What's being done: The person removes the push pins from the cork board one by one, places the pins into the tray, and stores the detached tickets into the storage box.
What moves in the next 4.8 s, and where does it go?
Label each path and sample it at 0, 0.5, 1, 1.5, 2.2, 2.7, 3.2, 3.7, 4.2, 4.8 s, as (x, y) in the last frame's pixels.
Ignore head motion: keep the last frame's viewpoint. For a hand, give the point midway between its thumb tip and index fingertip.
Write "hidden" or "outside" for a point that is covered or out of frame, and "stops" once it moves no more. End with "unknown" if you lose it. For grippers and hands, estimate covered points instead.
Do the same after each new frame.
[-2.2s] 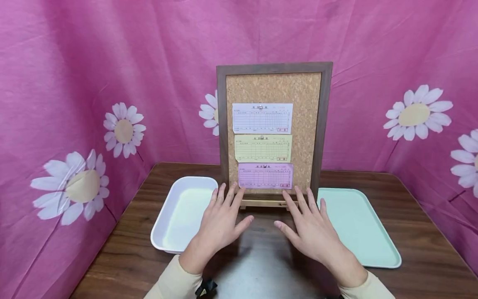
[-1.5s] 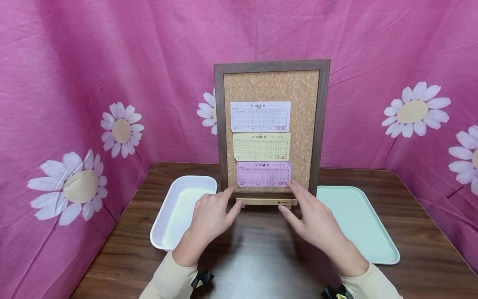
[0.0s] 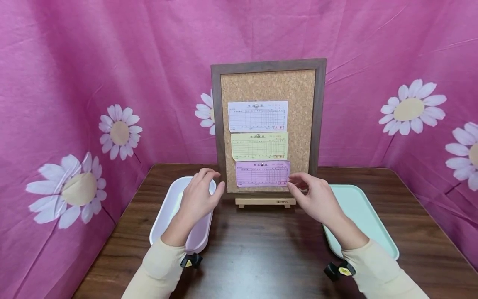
left hand: (225, 181) (223, 177) (226, 173) (227, 166) (230, 155) (230, 149) (229, 147) (229, 145) (229, 142) (230, 139)
right hand: (295, 181) (294, 178) (296, 174) (293, 166) (292, 158) (291, 154) (287, 150) (282, 146) (276, 139) (273, 129)

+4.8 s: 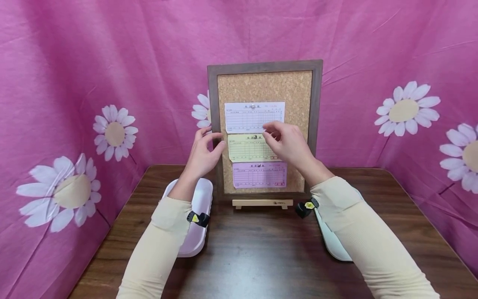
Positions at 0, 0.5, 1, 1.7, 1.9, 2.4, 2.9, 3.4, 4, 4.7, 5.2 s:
left hand: (227, 140) (228, 138) (229, 136) (231, 135) (231, 134) (232, 129) (231, 123) (232, 120) stops
right hand: (269, 129) (266, 125) (265, 121) (262, 117) (262, 115) (262, 112) (261, 109) (259, 108) stops

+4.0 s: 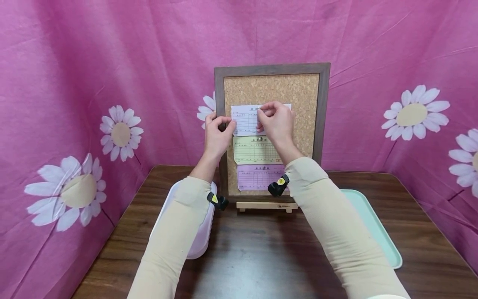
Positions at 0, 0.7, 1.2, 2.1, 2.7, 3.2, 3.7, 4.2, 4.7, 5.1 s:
small push pin: (259, 110) (259, 109) (259, 110) (259, 109) (259, 110) (259, 109) (260, 110) (263, 111) (266, 111) (270, 113)
right hand: (265, 108) (265, 108) (265, 108) (264, 109) (264, 109) (264, 110) (265, 111) (268, 112) (271, 113) (275, 113)

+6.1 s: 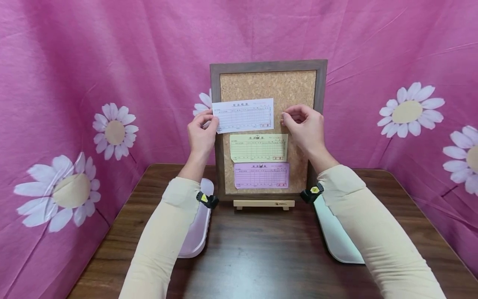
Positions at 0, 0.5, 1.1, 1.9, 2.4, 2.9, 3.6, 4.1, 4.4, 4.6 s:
white paper ticket: (243, 115) (237, 115) (228, 114) (219, 114) (214, 119) (208, 122) (200, 127) (196, 133) (194, 136) (191, 140)
small push pin: (283, 113) (290, 115) (297, 118) (315, 119) (324, 121) (328, 124) (334, 132) (335, 138) (336, 144) (338, 148)
left hand: (219, 117) (213, 114) (204, 113) (195, 114) (189, 118) (184, 121) (176, 126) (171, 132) (169, 135) (167, 137)
right hand: (290, 112) (298, 114) (305, 117) (324, 118) (333, 120) (337, 123) (344, 131) (345, 139) (346, 144) (348, 149)

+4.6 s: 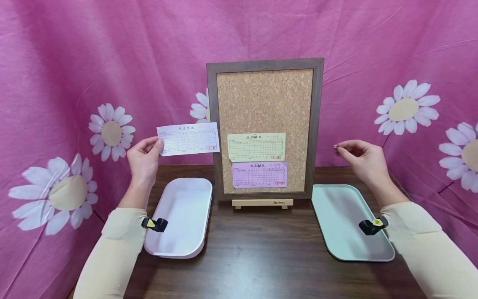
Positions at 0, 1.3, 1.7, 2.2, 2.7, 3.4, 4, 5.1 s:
white paper ticket: (188, 140) (182, 164) (180, 175) (178, 183) (180, 188) (180, 195) (185, 206) (185, 206)
small push pin: (335, 146) (336, 167) (337, 173) (337, 184) (337, 187) (339, 189) (338, 193) (338, 193)
left hand: (164, 138) (157, 161) (156, 171) (155, 179) (158, 183) (162, 188) (159, 185) (166, 176)
right hand: (345, 147) (346, 169) (346, 176) (345, 186) (345, 190) (346, 193) (348, 191) (348, 180)

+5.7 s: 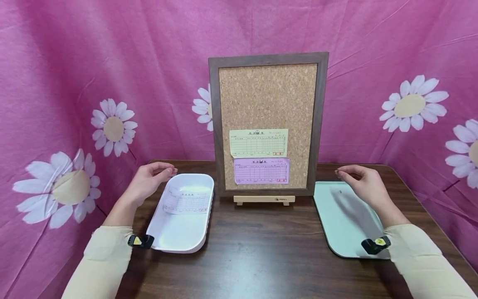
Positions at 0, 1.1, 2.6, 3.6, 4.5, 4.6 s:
left hand: (176, 169) (193, 168) (211, 163) (215, 162) (224, 161) (225, 161)
right hand: (346, 173) (334, 166) (309, 158) (298, 156) (289, 155) (289, 155)

